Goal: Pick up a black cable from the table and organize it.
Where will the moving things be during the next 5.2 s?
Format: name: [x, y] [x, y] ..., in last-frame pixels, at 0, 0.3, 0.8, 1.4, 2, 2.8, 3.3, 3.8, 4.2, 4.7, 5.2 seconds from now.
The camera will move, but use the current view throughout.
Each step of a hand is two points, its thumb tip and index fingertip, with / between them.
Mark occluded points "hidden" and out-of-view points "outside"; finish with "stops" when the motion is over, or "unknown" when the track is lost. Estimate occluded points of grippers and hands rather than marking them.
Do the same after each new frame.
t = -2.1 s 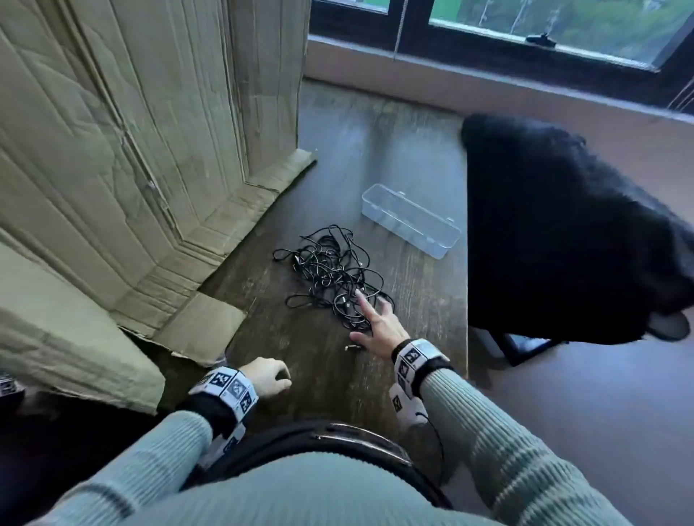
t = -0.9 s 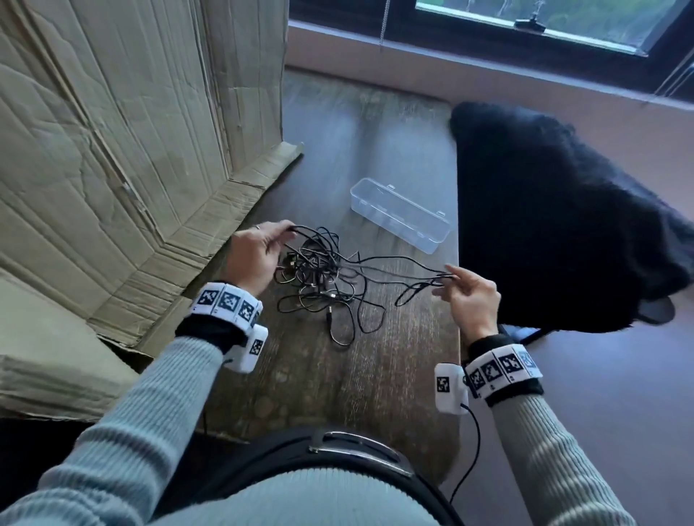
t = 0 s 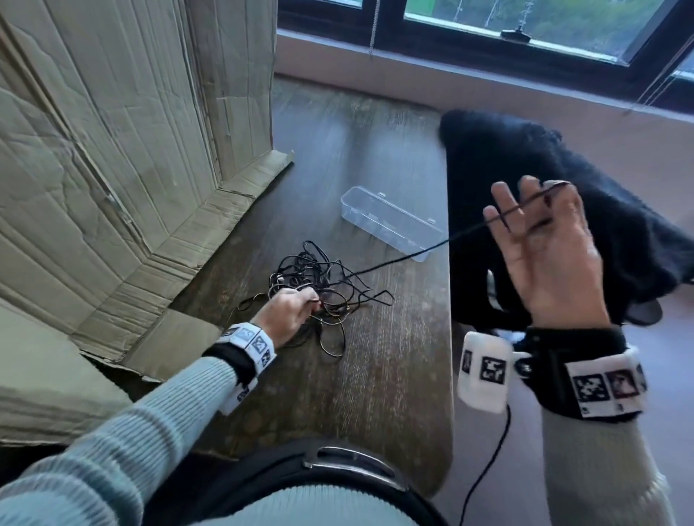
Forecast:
tangled black cable: [314, 287] [310, 292] [327, 306] [312, 306] [319, 303] [309, 304] [332, 353] [321, 338] [321, 341] [305, 335] [305, 335]
thin black cable: [455, 236] [433, 282] [353, 223] [457, 228] [348, 260] [410, 202] [314, 218] [273, 232] [278, 239] [269, 234] [281, 215]
left hand: [320, 300]/[316, 303] [288, 261]/[290, 273] [325, 257]/[325, 262] [289, 294]/[291, 301] [330, 256]/[333, 250] [337, 366]/[331, 325] [329, 391]/[335, 371] [330, 379]/[337, 361] [328, 383]/[334, 364] [314, 347]/[321, 335] [275, 338]/[279, 329]
right hand: [557, 190]/[551, 190] [491, 223]/[495, 224] [374, 215]/[365, 231] [577, 186]/[551, 202] [354, 274]/[369, 242] [441, 206]/[430, 220] [324, 195]/[318, 207] [300, 253]/[323, 221] [309, 277]/[313, 273] [287, 276]/[273, 258] [306, 245]/[308, 231]

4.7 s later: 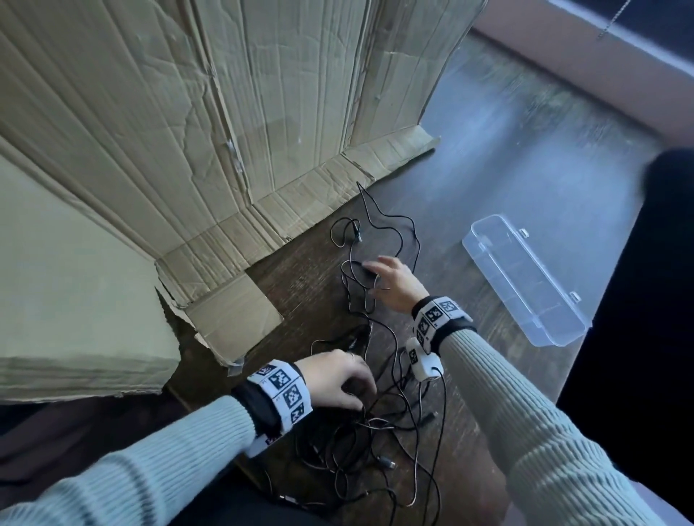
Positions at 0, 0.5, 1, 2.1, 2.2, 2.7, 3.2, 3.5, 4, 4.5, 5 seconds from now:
tangled black cable: [363, 423] [363, 423] [363, 423] [361, 440] [362, 459] outside outside outside outside [354, 482] [367, 462]
thin black cable: [371, 241] [393, 221] [386, 243] stops
black cable: hidden hidden hidden hidden hidden [424, 381] [490, 462] [499, 429] [515, 430] hidden [520, 342]
left hand: [363, 403]/[376, 390] [327, 366]/[335, 358] [325, 374]/[333, 360] [341, 390]/[349, 363] [364, 399]/[372, 334] [361, 271]/[370, 295] [430, 433]/[445, 463] [402, 342]/[400, 358] [507, 271]/[516, 306] [411, 424]/[417, 391] [346, 439]/[390, 424]
right hand: [369, 291]/[364, 264] [406, 264]/[415, 246] [394, 306]/[388, 302] [438, 402]/[431, 390] [419, 398]/[414, 387] [464, 437]/[473, 444] [567, 392]/[532, 359] [580, 391]/[566, 378] [420, 356]/[398, 364] [637, 320]/[595, 341] [573, 287]/[559, 300]

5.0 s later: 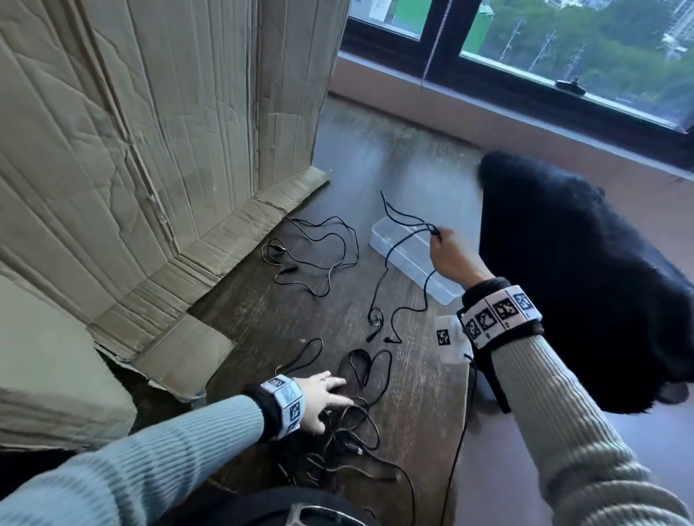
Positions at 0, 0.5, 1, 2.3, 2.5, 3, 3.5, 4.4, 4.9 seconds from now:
tangled black cable: [342, 428] [340, 415] [334, 420] [331, 425] [328, 419] [338, 418] [347, 401] stops
black cable: [401, 260] [371, 195] [359, 273] [386, 290] stops
thick black cable: hidden hidden hidden [421, 319] [408, 333] [390, 314] [414, 278] [379, 331] [405, 306]
left hand: [320, 423]/[353, 398] [326, 415]/[348, 389] [328, 408]/[349, 385] [339, 352]/[349, 360] [350, 345]/[349, 354] [384, 302]/[385, 315] [377, 337]/[382, 312] [365, 319]/[362, 338] [362, 328]/[352, 341]
right hand: [436, 237]/[431, 248] [398, 191]/[394, 209] [379, 298]/[398, 278] [539, 253]/[543, 265] [479, 280]/[485, 265] [392, 334]/[400, 322] [391, 283]/[383, 302] [366, 350]/[379, 354] [409, 291]/[406, 304]

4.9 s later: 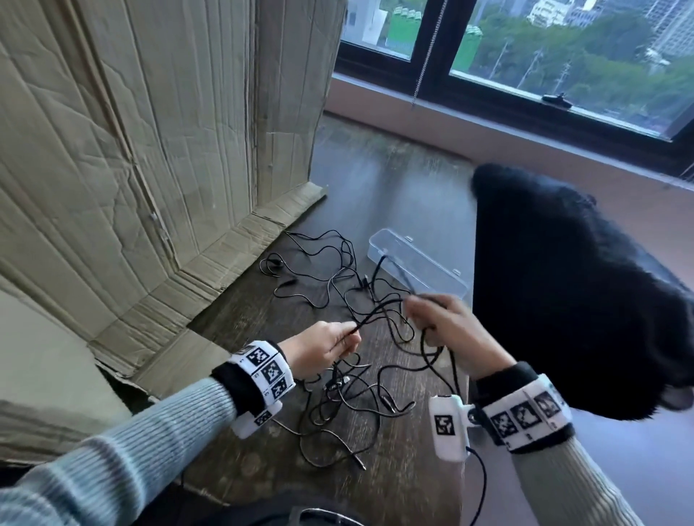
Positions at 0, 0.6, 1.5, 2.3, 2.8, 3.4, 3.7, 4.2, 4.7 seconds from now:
thick black cable: [401, 314] [458, 273] [402, 314] [407, 313] [394, 296] [345, 210] [331, 206] [367, 275] [331, 244]
left hand: [360, 337]/[350, 350] [334, 380]/[329, 390] [389, 304]/[390, 315] [403, 376]/[410, 264] [395, 315]/[380, 320] [356, 215]/[365, 235] [347, 203]/[353, 224] [371, 310]/[368, 283] [335, 270]/[328, 268]
right hand: [404, 299]/[401, 312] [529, 237]/[518, 250] [413, 284]/[404, 303] [401, 307]/[398, 314] [419, 312]/[401, 286] [353, 327]/[372, 269] [369, 309]/[374, 319] [375, 274]/[367, 258] [380, 268]/[376, 249]

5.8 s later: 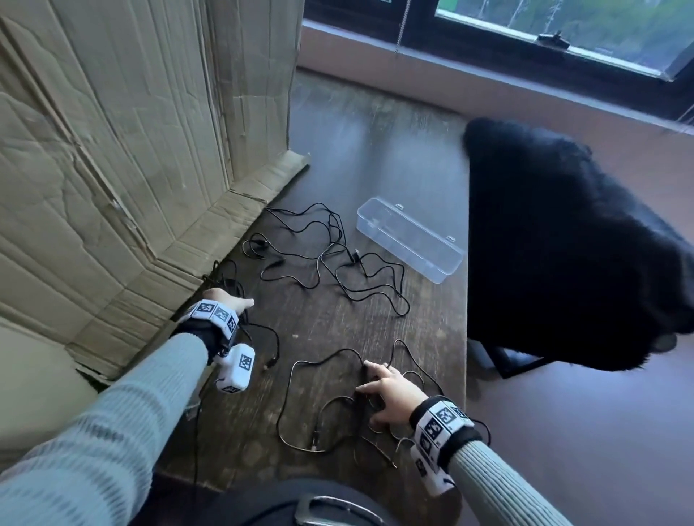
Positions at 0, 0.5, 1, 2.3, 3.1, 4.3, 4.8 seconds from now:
tangled black cable: [358, 407] [351, 398] [384, 358] [408, 374] [367, 388] [342, 326] [356, 340]
thick black cable: [226, 291] [218, 318] stops
left hand: [254, 304]/[237, 315] [307, 311]/[306, 285] [336, 359]/[340, 365] [309, 272]/[315, 290] [240, 197]/[256, 216] [313, 248]/[329, 263] [361, 287]/[367, 338]
right hand: [376, 421]/[355, 390] [371, 347]/[365, 343] [506, 257]/[497, 255] [494, 301]/[480, 313] [390, 344]/[390, 376] [367, 337]/[356, 331] [366, 316]/[368, 321]

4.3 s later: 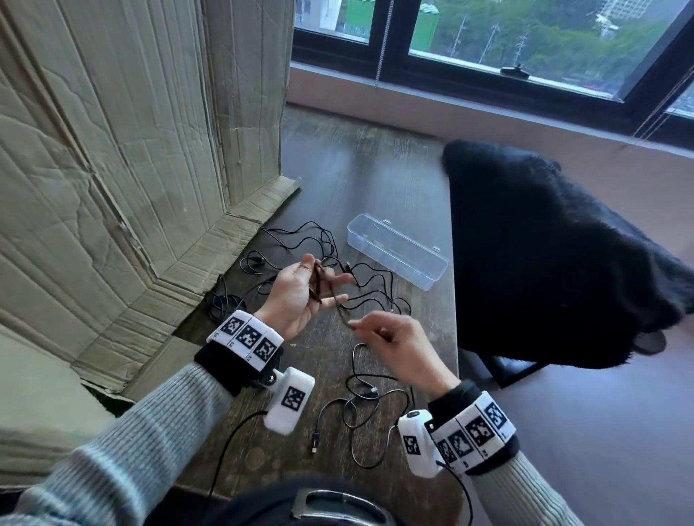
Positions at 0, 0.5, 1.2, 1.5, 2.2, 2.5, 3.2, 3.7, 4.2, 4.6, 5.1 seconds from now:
tangled black cable: [336, 314] [349, 324] [326, 305] [319, 317] [329, 311] [322, 310] [345, 337] [348, 346] [342, 326] [312, 285] [321, 290]
left hand: [307, 252]/[323, 264] [352, 281]/[360, 332] [311, 266]/[323, 280] [309, 264]/[321, 281] [332, 269]/[330, 297] [307, 264]/[320, 290] [341, 291]/[355, 354] [352, 303]/[369, 333] [348, 321]/[350, 337] [306, 262]/[319, 269] [322, 277]/[330, 287]
right hand: [360, 330]/[349, 326] [358, 308]/[359, 313] [365, 330]/[355, 327] [336, 363]/[328, 366] [381, 302]/[380, 302] [359, 336]/[350, 321] [341, 334]/[356, 324] [345, 337]/[342, 332] [383, 311]/[371, 318] [363, 329]/[350, 332] [333, 346]/[325, 346]

